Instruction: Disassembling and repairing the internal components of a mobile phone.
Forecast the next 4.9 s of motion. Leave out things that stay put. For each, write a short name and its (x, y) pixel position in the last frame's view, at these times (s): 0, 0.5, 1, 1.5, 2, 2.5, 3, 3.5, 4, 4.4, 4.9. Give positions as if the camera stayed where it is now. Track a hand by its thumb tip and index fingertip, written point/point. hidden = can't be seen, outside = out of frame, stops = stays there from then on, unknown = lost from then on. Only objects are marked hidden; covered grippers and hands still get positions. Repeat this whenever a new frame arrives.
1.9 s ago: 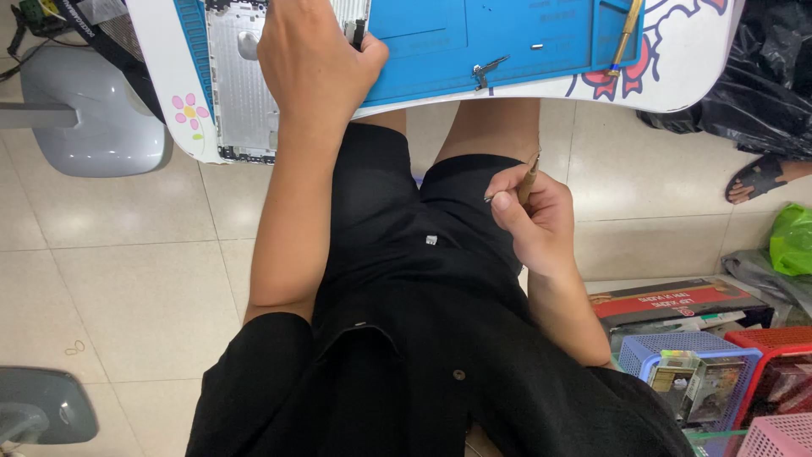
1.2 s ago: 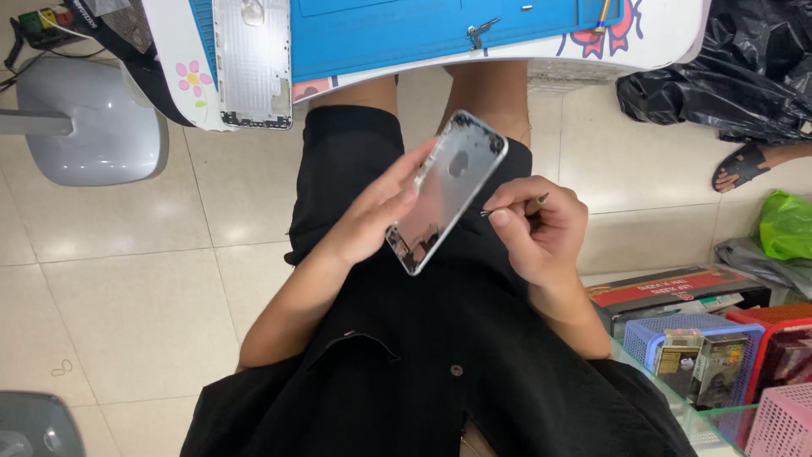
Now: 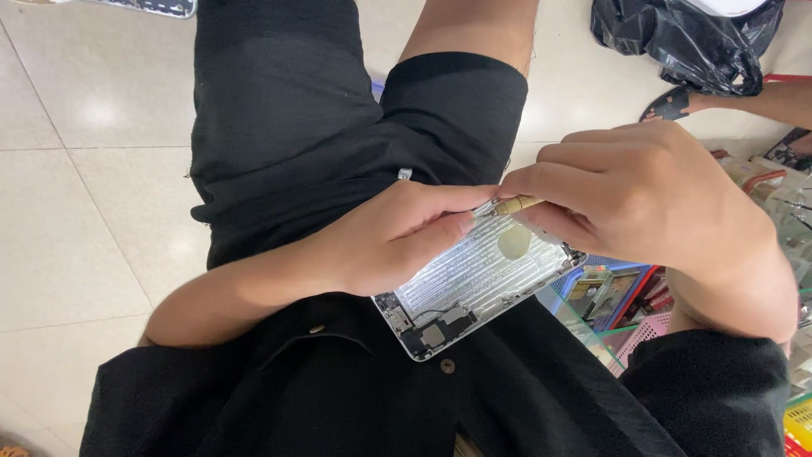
silver phone housing with speaker: (472, 273) (472, 272) (468, 255) (468, 263) (466, 270) (467, 262) (465, 249) (467, 210) (465, 209) (445, 191) (461, 184)
brass precision screwdriver: (518, 204) (510, 204) (510, 190) (513, 191) (509, 201) (526, 182) (575, 129) outside outside hidden hidden
left hand: (471, 224)/(509, 193) (469, 218)/(505, 190) (468, 201)/(505, 176) (473, 214)/(511, 208) (473, 219)/(510, 205) (475, 209)/(503, 213) (464, 192)/(493, 197) (453, 148)/(484, 151) (449, 144)/(480, 147) (430, 126)/(459, 136) (447, 116)/(474, 126)
right hand: (523, 205)/(515, 188) (535, 208)/(513, 174) (537, 183)/(525, 161) (525, 196)/(517, 178) (524, 206)/(523, 186) (517, 199)/(523, 187) (546, 150)/(564, 139) outside outside outside/(793, 3) outside

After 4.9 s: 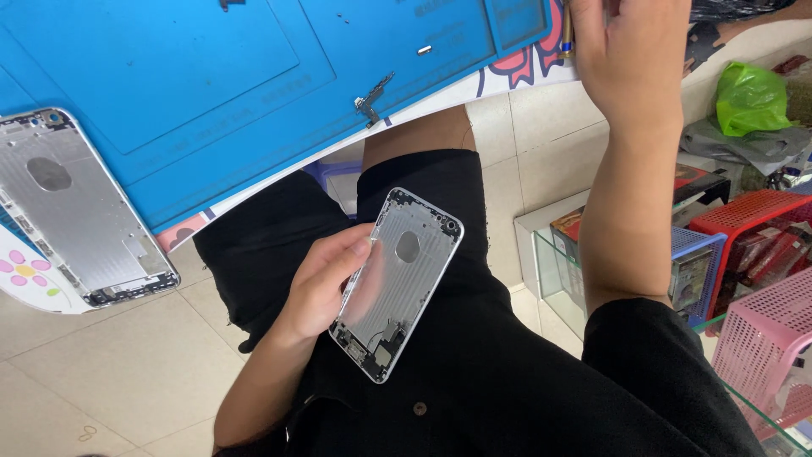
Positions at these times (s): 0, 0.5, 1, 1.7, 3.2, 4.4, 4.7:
silver phone housing with speaker: (396, 284) (407, 276) (417, 272) (429, 272) (428, 332) (442, 328) (437, 319)
brass precision screwdriver: hidden hidden (464, 41) (449, 174) (416, 298) (428, 262) (434, 227)
small silver side button: (424, 49) (424, 49) (424, 49) (404, 198) hidden hidden hidden
left hand: (362, 245)/(395, 233) (373, 234)/(407, 223) (381, 232)/(413, 219) (390, 239)/(421, 218) (383, 258)/(451, 274) (405, 262)/(442, 286) (403, 261)/(447, 263)

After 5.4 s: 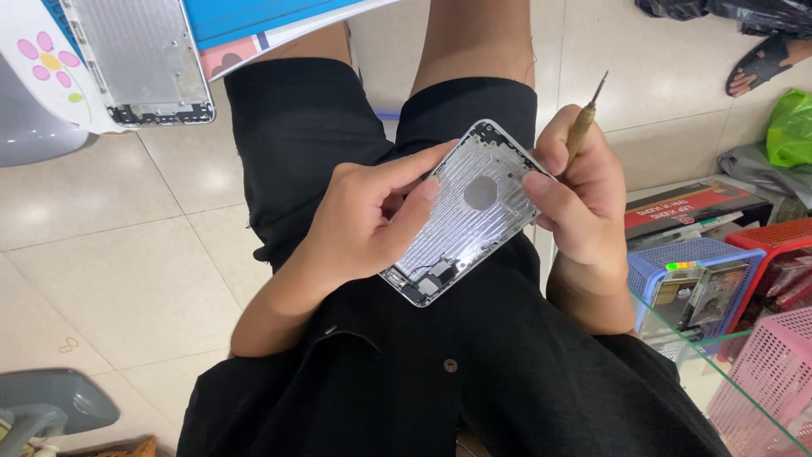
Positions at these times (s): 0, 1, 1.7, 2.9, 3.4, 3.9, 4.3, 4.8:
silver phone housing with speaker: (462, 213) (439, 227) (412, 167) (414, 169) (418, 166) (425, 167) (425, 163) (427, 160)
brass precision screwdriver: (580, 129) (540, 163) outside (511, 130) (521, 119) (506, 136) (495, 123) (481, 122)
black flex cable with metal bracket: hidden hidden outside (429, 129) (440, 115) (438, 117) (428, 103) (424, 98)
left hand: (434, 185)/(454, 143) (428, 183)/(433, 137) (397, 128)/(394, 56) (398, 128)/(399, 65) (402, 130)/(403, 68) (405, 123)/(415, 86) (409, 124)/(423, 82) (414, 128)/(425, 80)
right hand: (533, 179)/(557, 172) (497, 198)/(526, 192) outside (455, 133)/(514, 132) (461, 119)/(514, 121) (455, 117)/(503, 116) (447, 100)/(490, 107) (444, 103)/(480, 103)

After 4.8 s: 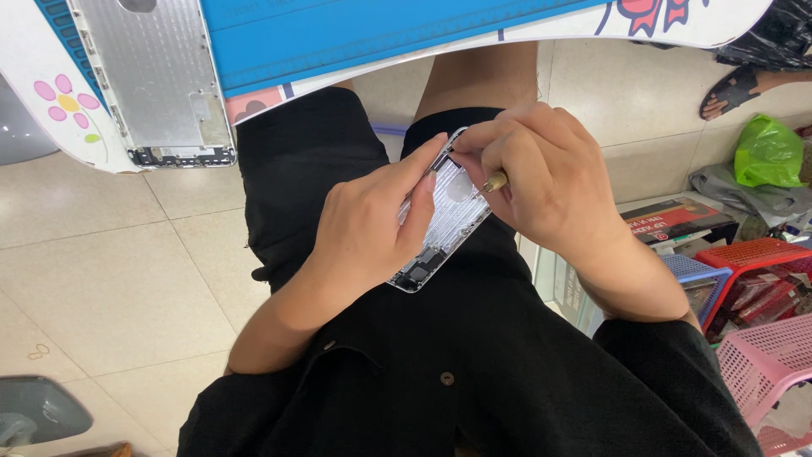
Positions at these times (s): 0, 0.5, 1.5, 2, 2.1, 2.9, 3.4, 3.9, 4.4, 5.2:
silver phone housing with speaker: (441, 211) (442, 216) (445, 217) (442, 222) (439, 228) (441, 240) (439, 237) (438, 271) (433, 268) (445, 258)
brass precision screwdriver: (495, 182) (490, 190) (489, 189) (507, 179) (514, 181) (506, 228) (512, 212) (537, 193) (530, 193) (538, 182)
black flex cable with metal bracket: (443, 156) (445, 162) (446, 167) (449, 172) (451, 176) (454, 186) (466, 177) (456, 219) (466, 216) (482, 197)
left hand: (430, 179)/(443, 136) (436, 185)/(443, 144) (437, 183)/(445, 144) (438, 187)/(449, 152) (440, 192)/(452, 157) (441, 201)/(455, 166) (437, 204)/(449, 168) (447, 232)/(457, 205) (442, 234)/(451, 207) (450, 220)/(457, 194)
right hand: (460, 159)/(496, 167) (463, 160)/(493, 166) (481, 168)/(490, 166) (466, 167)/(502, 165) (461, 174)/(511, 172) (485, 200)/(503, 196) (461, 185)/(517, 192) (472, 208)/(540, 208) (475, 217)/(527, 214) (474, 206)/(530, 206)

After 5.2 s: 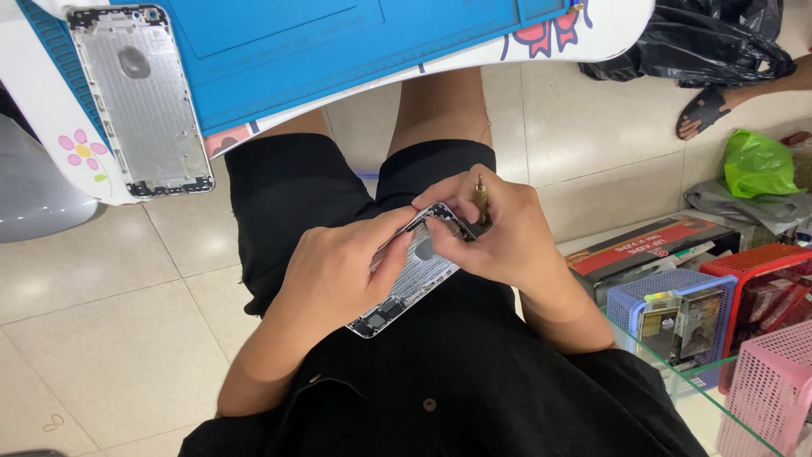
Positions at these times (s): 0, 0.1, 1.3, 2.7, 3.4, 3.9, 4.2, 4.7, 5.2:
silver phone housing with speaker: (409, 269) (410, 267) (406, 254) (400, 235) (399, 250) (392, 257) (396, 246) stops
brass precision screwdriver: (481, 196) (485, 194) (483, 183) (489, 171) (484, 181) (501, 177) (501, 164) (476, 167) (478, 170)
black flex cable with metal bracket: (435, 213) (435, 212) (413, 205) (414, 199) (418, 210) (427, 215) (424, 207) (413, 206) (411, 204)
left hand: (409, 235)/(413, 212) (410, 235)/(412, 212) (404, 206)/(399, 191) (403, 202)/(397, 183) (405, 205)/(394, 202) (381, 273)/(376, 209) (383, 250)/(382, 191) (401, 200)/(392, 189) (398, 196)/(392, 184)
right hand: (431, 222)/(476, 216) (431, 222)/(478, 216) (438, 212)/(470, 204) (431, 195)/(474, 190) (433, 202)/(467, 209) (447, 195)/(477, 205) (449, 186)/(481, 193) (427, 194)/(462, 202) (426, 195)/(460, 203)

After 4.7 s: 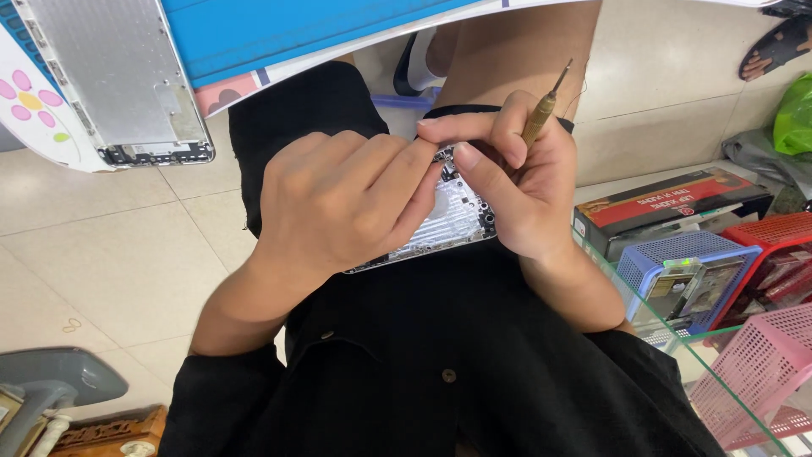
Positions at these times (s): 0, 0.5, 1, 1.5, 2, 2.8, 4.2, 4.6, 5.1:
silver phone housing with speaker: (416, 216) (416, 210) (420, 228) (420, 240) (405, 188) outside outside outside outside
brass precision screwdriver: (539, 117) (541, 123) (548, 111) (573, 137) (622, 119) outside outside outside outside
black flex cable with metal bracket: (448, 165) (445, 162) (453, 172) (447, 163) (425, 93) outside outside outside outside
left hand: (434, 157)/(424, 142) (430, 152)/(425, 137) (437, 161)/(431, 151) (432, 157)/(435, 137) (408, 88)/(414, 61) outside outside outside outside
right hand: (466, 148)/(512, 163) (465, 150)/(510, 165) (476, 156)/(517, 163) (563, 173)/(534, 182) (621, 126)/(587, 138) outside outside outside outside

